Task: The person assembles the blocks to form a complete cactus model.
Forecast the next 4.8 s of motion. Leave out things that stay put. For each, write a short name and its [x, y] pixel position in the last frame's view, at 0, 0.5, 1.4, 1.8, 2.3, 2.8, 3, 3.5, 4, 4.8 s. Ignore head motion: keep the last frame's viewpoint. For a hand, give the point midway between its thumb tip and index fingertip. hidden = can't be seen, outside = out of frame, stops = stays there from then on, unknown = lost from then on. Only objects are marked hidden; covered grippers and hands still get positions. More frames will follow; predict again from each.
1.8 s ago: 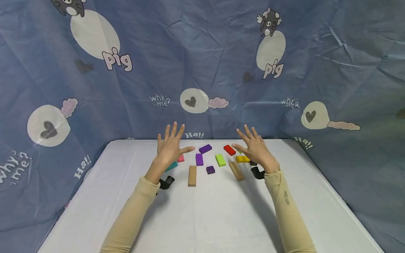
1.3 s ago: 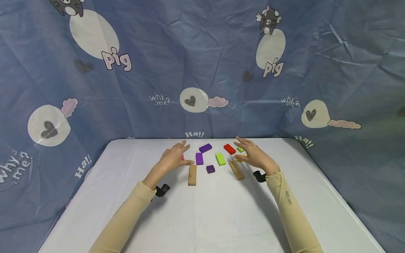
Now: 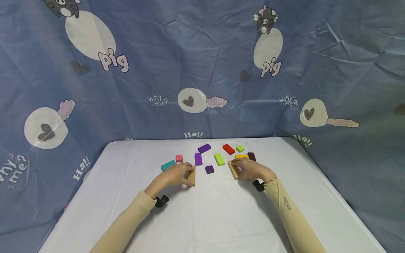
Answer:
long natural wood block: [192, 176] [192, 176] [202, 182] [209, 188] [216, 195] [217, 201] stops
left hand: [189, 177] [189, 176] [200, 182] [207, 189] [213, 195] [215, 201] [214, 203] [214, 204] [213, 208] [211, 212]

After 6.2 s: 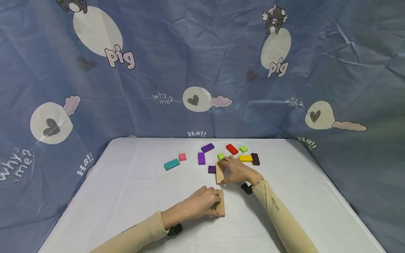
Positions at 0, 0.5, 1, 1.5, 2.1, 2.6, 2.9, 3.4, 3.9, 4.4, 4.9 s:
long natural wood block: [220, 174] [219, 174] [218, 175] [219, 177] [219, 178] [218, 178] [219, 180] stops

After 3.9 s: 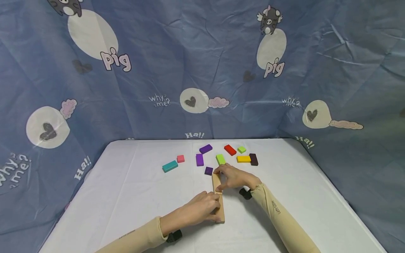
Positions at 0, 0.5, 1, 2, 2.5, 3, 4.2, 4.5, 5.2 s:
left hand: [215, 216] [216, 216] [216, 207] stops
right hand: [211, 182] [211, 182] [214, 169] [216, 167] [210, 166] [205, 169] [209, 166] [211, 167] [211, 169]

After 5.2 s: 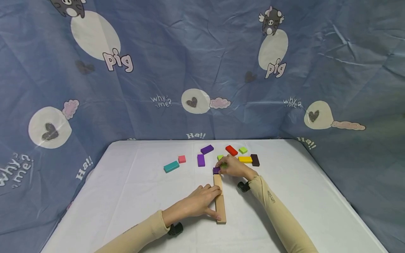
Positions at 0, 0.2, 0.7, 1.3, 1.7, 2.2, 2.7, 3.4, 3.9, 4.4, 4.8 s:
yellow rectangular block: [245, 160] [245, 160] [245, 160] [245, 160] [245, 160] [245, 160] [244, 160] [243, 162] [242, 166] [238, 171] [233, 174]
right hand: [213, 169] [213, 170] [213, 170] [219, 165] [232, 156] [240, 156] [241, 158] [240, 161] [239, 166] [235, 172] [230, 175]

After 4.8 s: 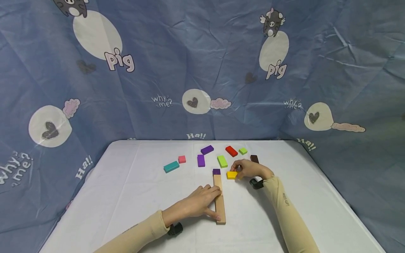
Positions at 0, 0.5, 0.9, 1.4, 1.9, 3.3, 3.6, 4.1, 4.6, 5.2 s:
dark brown rectangular block: [254, 159] [254, 159] [254, 159] [254, 159] [254, 159] [254, 159] [255, 161] [255, 162] [249, 162] [238, 165]
right hand: [230, 176] [226, 178] [224, 179] [224, 179] [229, 167] [252, 157] [251, 158] [251, 160] [245, 161] [234, 165]

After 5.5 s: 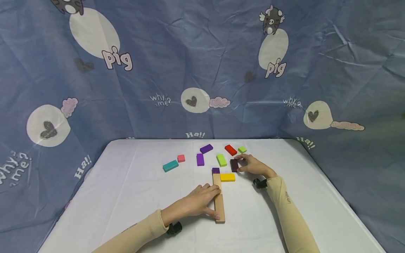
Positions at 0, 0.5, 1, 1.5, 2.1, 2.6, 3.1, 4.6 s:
right hand: [231, 165] [230, 166] [229, 167] [230, 164] [234, 152] [229, 148] [226, 150] [226, 155]

